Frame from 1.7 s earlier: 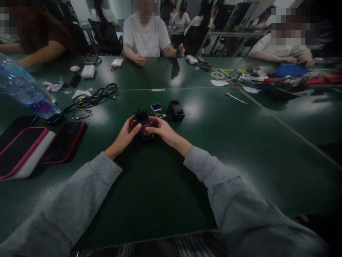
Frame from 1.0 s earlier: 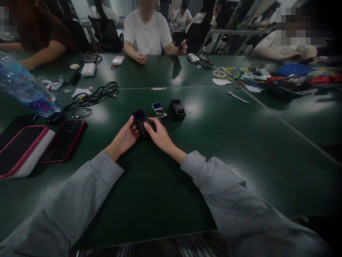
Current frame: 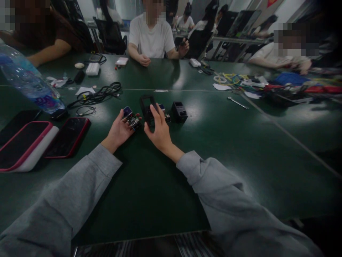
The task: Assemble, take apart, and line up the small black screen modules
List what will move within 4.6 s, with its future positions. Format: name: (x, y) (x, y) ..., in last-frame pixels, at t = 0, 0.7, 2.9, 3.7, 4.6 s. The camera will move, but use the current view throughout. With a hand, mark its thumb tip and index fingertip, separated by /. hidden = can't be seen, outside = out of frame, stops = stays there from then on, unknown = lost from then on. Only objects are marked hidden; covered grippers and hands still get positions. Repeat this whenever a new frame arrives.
right hand: (147, 123)/(150, 104) (146, 124)/(144, 111) (141, 127)/(135, 122) (177, 117)/(178, 108) (183, 114)/(183, 110)

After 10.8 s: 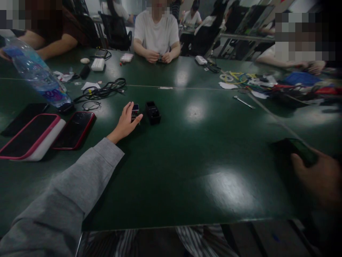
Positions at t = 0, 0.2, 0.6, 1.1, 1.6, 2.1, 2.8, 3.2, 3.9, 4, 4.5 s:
black plastic module casing: (153, 113) (153, 113) (153, 113) (152, 112) (163, 113) (166, 111) (213, 130) (318, 175) stops
green circuit board with small screen: (135, 111) (135, 111) (135, 113) (135, 114) (140, 115) (140, 115) (140, 115) (140, 115) (149, 110) (151, 111) (157, 115)
left hand: (142, 116)/(135, 102) (141, 116)/(135, 102) (140, 115)/(135, 103) (132, 108)/(132, 103) (135, 109)/(136, 104) (135, 109)/(136, 106) (136, 109)/(137, 106) (134, 108)/(135, 105) (137, 111)/(142, 111) stops

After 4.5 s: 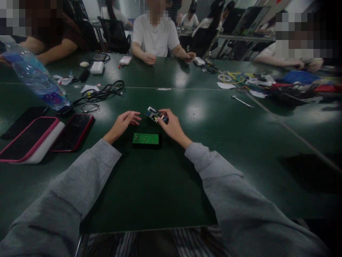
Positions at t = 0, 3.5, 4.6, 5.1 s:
black plastic module casing: (311, 172) (287, 163) (155, 127) (152, 127)
green circuit board with small screen: (155, 116) (291, 152) (155, 125) (153, 125)
right hand: (159, 119)/(158, 113) (280, 144)/(294, 144) (164, 129)/(160, 118) (154, 149)/(159, 117)

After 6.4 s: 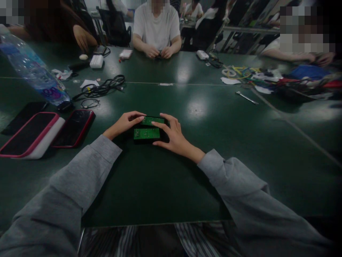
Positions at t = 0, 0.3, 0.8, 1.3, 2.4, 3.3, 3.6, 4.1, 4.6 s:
black plastic module casing: (148, 136) (148, 136) (147, 136) (148, 134) (151, 131) stops
green circuit board with small screen: (146, 133) (146, 133) (147, 134) (148, 132) (151, 129) stops
right hand: (153, 145)/(151, 124) (153, 145)/(150, 128) (154, 142)/(156, 131) (155, 140)/(162, 134) (159, 135)/(165, 128) (161, 134)/(166, 127) stops

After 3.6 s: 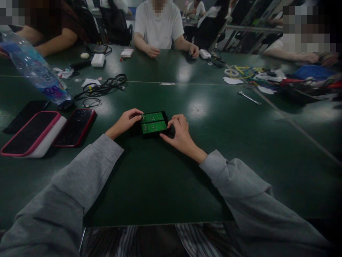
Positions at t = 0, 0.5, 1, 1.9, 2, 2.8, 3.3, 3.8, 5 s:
black plastic module casing: (154, 117) (154, 117) (154, 117) (153, 117) (153, 117) (172, 102) (168, 103) (168, 103) (166, 106)
green circuit board with small screen: (153, 117) (153, 117) (153, 117) (152, 117) (152, 117) (172, 100) (168, 101) (168, 101) (165, 104)
black plastic module casing: (155, 129) (155, 129) (155, 129) (155, 130) (156, 129) (166, 108) (157, 111) (153, 113) (154, 110)
green circuit board with small screen: (154, 127) (154, 127) (154, 127) (155, 127) (155, 127) (166, 105) (158, 108) (153, 111) (154, 108)
left hand: (142, 117)/(143, 116) (142, 117)/(143, 116) (141, 117)/(143, 115) (136, 106)/(142, 112) (136, 106)/(142, 112) (135, 105)/(140, 112) (135, 106)/(141, 112) (142, 112)/(145, 114) (146, 119)/(147, 110)
right hand: (163, 134)/(168, 127) (163, 134)/(168, 128) (163, 132)/(169, 126) (167, 122)/(165, 119) (167, 122)/(165, 120) (177, 109)/(180, 109) (169, 112)/(170, 110) (165, 114)/(166, 111) (168, 125)/(164, 114)

